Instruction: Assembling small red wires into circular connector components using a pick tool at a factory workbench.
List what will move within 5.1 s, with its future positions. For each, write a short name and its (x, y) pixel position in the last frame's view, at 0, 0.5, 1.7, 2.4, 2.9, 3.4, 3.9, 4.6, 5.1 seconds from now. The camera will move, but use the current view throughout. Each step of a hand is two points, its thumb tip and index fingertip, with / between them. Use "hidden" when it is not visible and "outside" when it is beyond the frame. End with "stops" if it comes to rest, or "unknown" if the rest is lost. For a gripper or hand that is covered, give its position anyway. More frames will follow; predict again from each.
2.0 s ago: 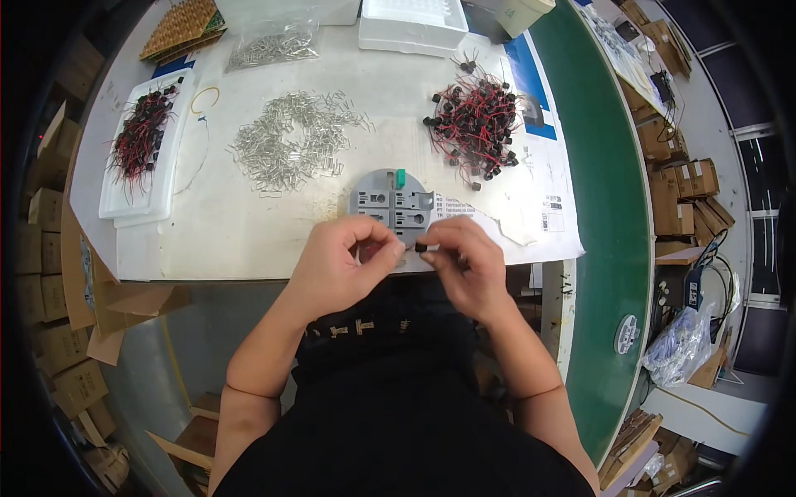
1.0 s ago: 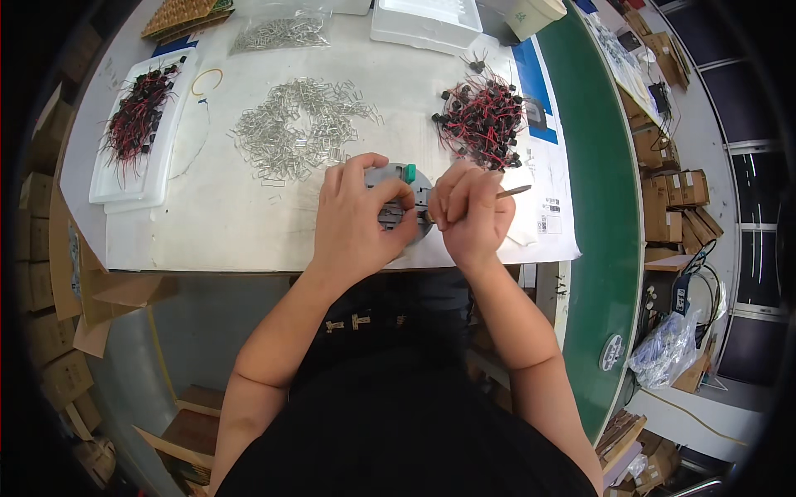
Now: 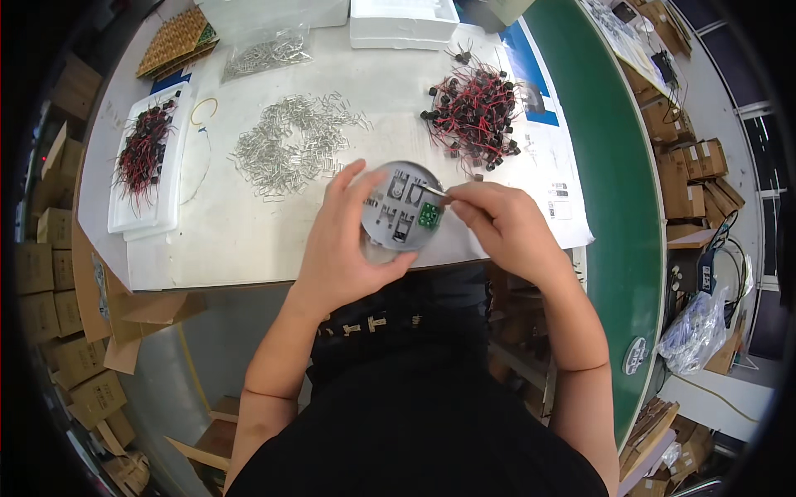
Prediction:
gray round connector housing: (403, 206) (402, 205) (398, 203) (401, 202) (393, 195) (646, 189) (645, 231) stops
gray round connector housing: hidden hidden hidden hidden hidden hidden outside (563, 7) (394, 206)
metal pick tool: (434, 191) (397, 211) (386, 201) (391, 209) (385, 248) (672, 198) (572, 46) (518, 57) (448, 79)
small green block: hidden hidden hidden hidden hidden (352, 194) (362, 221) (376, 210) (365, 180)
left hand: (411, 254)/(386, 168) (406, 259)/(379, 169) (408, 252)/(382, 166) (405, 255)/(381, 167) (361, 209)/(358, 180) (341, 198)/(349, 184) (353, 231)/(364, 213) (373, 237)/(382, 219) (394, 246)/(381, 180)
right hand: (462, 193)/(467, 207) (415, 215)/(436, 222) (402, 210)/(427, 217) (427, 224)/(433, 223) (395, 238)/(406, 202) (654, 191)/(664, 191) (564, 58)/(564, 57) (573, 9)/(575, 13) (461, 219)/(449, 206)

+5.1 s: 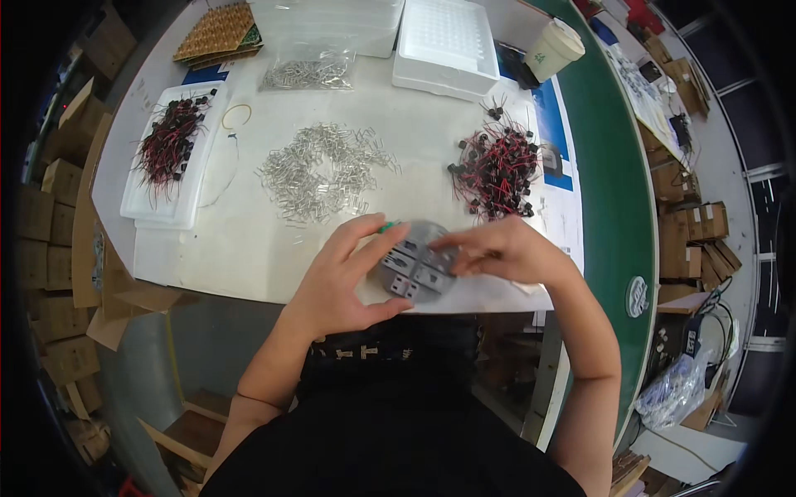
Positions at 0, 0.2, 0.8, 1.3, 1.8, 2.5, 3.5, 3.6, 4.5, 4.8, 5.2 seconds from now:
gray round connector housing: (417, 261) (403, 260) (401, 257) (415, 253) (411, 256) (410, 249) (408, 247) (410, 247) (423, 254) (428, 249) (428, 249)
metal pick tool: (476, 133) (439, 145) (438, 131) (441, 171) (439, 179) (423, 238) (415, 253) (419, 255) (493, 247) (501, 243) (493, 302)
small green block: (389, 226) (395, 224) (395, 235) hidden hidden (390, 226) (386, 228) (385, 229) (416, 221) (427, 222) (427, 222)
black component with red wire: hidden hidden hidden hidden hidden hidden hidden hidden hidden (484, 245) (458, 267)
left hand: (404, 289)/(403, 229) (403, 293)/(408, 227) (399, 288)/(399, 221) (407, 282)/(404, 217) (405, 283)/(404, 219) (399, 284)/(396, 218) (391, 289)/(393, 220) (392, 283)/(394, 218) (416, 234)/(416, 214) (440, 239)/(447, 209) (440, 278)/(437, 263)
right hand: (469, 273)/(460, 259) (430, 183)/(428, 170) (425, 180)/(432, 173) (427, 207)/(442, 210) (426, 214)/(443, 216) (436, 249)/(419, 218) (427, 256)/(421, 223) (427, 254)/(427, 223) (469, 246)/(477, 228) (484, 255)/(491, 239) (454, 274)/(468, 275)

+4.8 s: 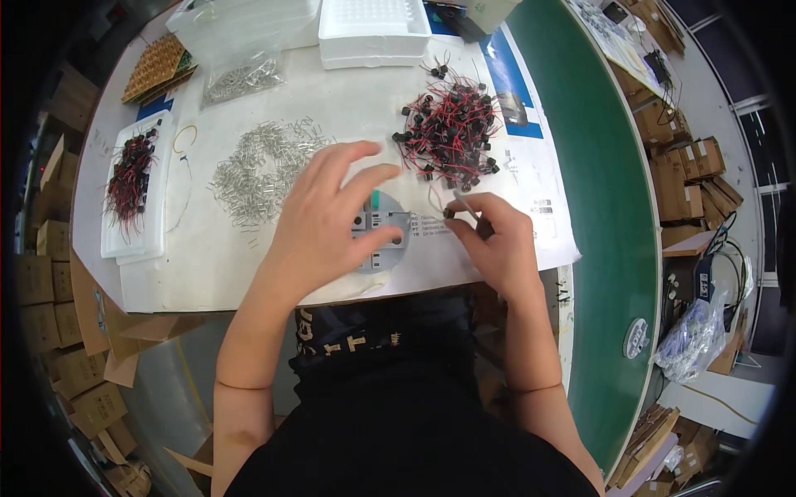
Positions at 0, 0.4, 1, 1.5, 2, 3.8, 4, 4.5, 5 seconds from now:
metal pick tool: (468, 207) (458, 274) (464, 242) (471, 231) (459, 238) (462, 184) (436, 208) (407, 218) (368, 241)
black component with red wire: (449, 212) (411, 242) (401, 248) (405, 244) (399, 248) (392, 240) (378, 242) hidden hidden
left hand: (391, 214)/(391, 181) (392, 256)/(386, 241) (389, 254)/(386, 245) (369, 253)/(367, 239) (380, 256)/(373, 247) (380, 241)/(373, 228) (386, 244)/(376, 199) (379, 274)/(349, 193) (386, 285)/(348, 198)
right hand: (451, 223)/(456, 205) (411, 250)/(421, 249) (404, 259)/(405, 244) (407, 252)/(406, 232) (404, 262)/(403, 240) (442, 186)/(426, 221) (406, 208)/(398, 224) (421, 217)/(434, 217) (387, 251)/(411, 251)

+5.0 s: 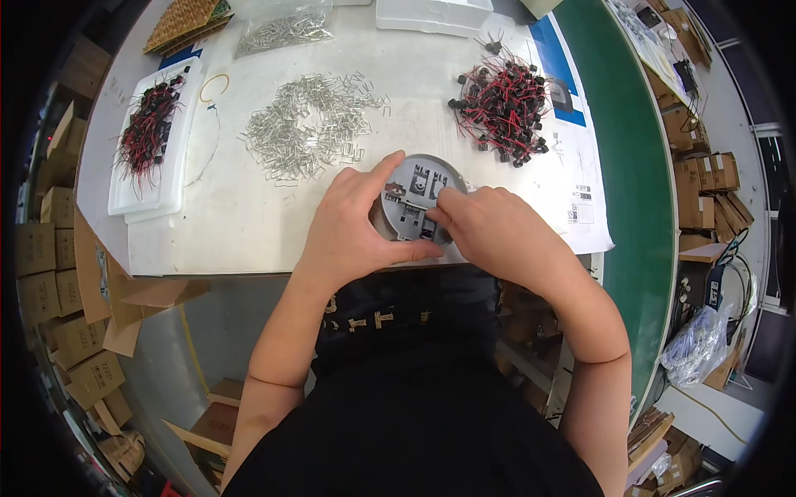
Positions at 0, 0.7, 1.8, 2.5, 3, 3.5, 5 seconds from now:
gray round connector housing: (422, 199) (418, 197) (415, 199) (412, 203) (451, 211) (662, 226) hidden
gray round connector housing: hidden hidden hidden hidden hidden (612, 8) (519, 117)
metal pick tool: (415, 206) (417, 205) (410, 204) (411, 200) (613, 222) (681, 235) hidden
left hand: (431, 254)/(399, 160) (428, 252)/(401, 154) (428, 248)/(402, 157) (431, 252)/(400, 158) (380, 221)/(383, 177) (375, 203)/(381, 189) (408, 227)/(413, 189)
right hand: (436, 219)/(459, 221) (432, 211)/(453, 211) (435, 214)/(443, 212) (455, 223)/(451, 214) (415, 264)/(428, 218) (672, 223)/(679, 221) (568, 165)/(567, 155)

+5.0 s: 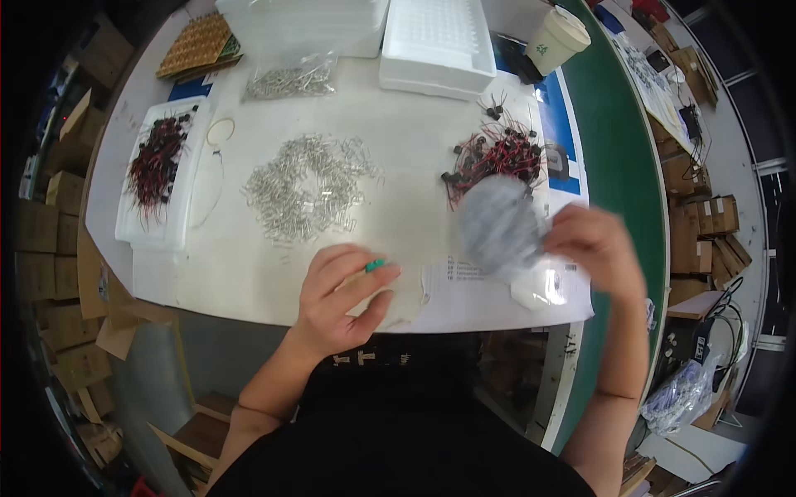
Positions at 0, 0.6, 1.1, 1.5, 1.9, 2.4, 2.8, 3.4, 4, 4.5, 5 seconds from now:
gray round connector housing: (500, 226) (399, 294) (396, 283) (400, 283) (395, 282) (405, 278) (397, 276) (404, 276) (402, 275) (409, 294) (409, 294)
metal pick tool: hidden (388, 163) (444, 184) (432, 192) (426, 280) (420, 286) (417, 292) (420, 292) (501, 264) (553, 239) (507, 271)
small green block: (374, 265) (396, 251) hidden hidden hidden (389, 239) (381, 233) (404, 241) (407, 237) (415, 248) (415, 248)
black component with red wire: hidden hidden hidden hidden hidden hidden hidden hidden hidden (511, 244) (441, 282)
left hand: (395, 296)/(401, 265) (409, 314)/(410, 258) (406, 307)/(398, 244) (406, 308)/(397, 245) (399, 294)/(393, 243) (392, 254)/(393, 226) (387, 250)/(385, 222) (405, 252)/(404, 227) (407, 253)/(412, 231) (427, 261)/(430, 208) (423, 289)/(428, 268)
right hand: (556, 244)/(555, 236) (399, 176)/(395, 170) (436, 220)/(440, 212) (424, 232)/(436, 219) (437, 271)/(428, 245) (425, 279)/(414, 242) (419, 280)/(408, 246) (419, 280)/(427, 255) (472, 259)/(485, 241) (518, 245)/(514, 236) (442, 289)/(444, 272)

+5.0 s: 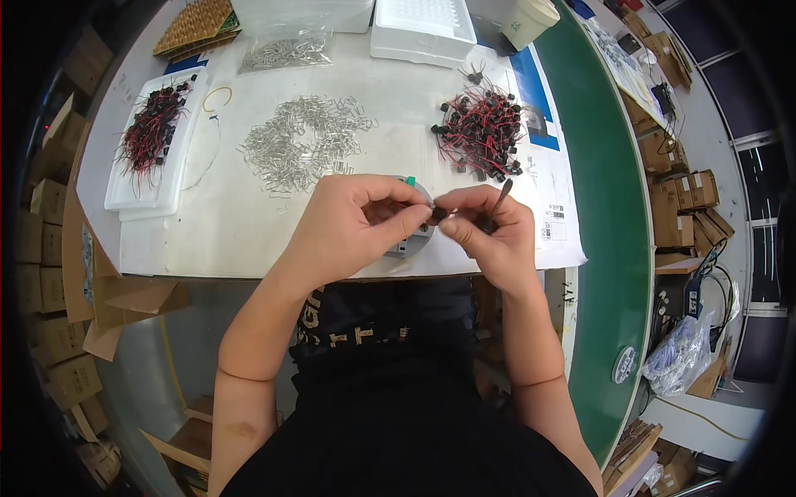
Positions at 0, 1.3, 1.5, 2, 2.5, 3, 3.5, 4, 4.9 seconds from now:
gray round connector housing: (408, 230) (406, 218) (399, 219) (411, 214) stops
metal pick tool: (500, 199) (523, 194) (491, 197) (599, 213) (402, 221) (397, 220) (401, 219) (397, 214) (396, 215)
black component with red wire: (438, 215) (420, 227) (416, 227) hidden hidden hidden hidden hidden hidden
left hand: (422, 221)/(424, 203) (401, 223)/(392, 212) (403, 225)/(395, 206) (419, 252)/(421, 169) (405, 266)/(381, 176) stops
right hand: (439, 222)/(440, 206) (456, 193)/(447, 220) (460, 174)/(439, 214) (609, 194)/(538, 223) (419, 226)/(443, 232) (413, 223)/(436, 228) (417, 223)/(438, 231) (413, 222)/(433, 230) (425, 229)/(434, 224)

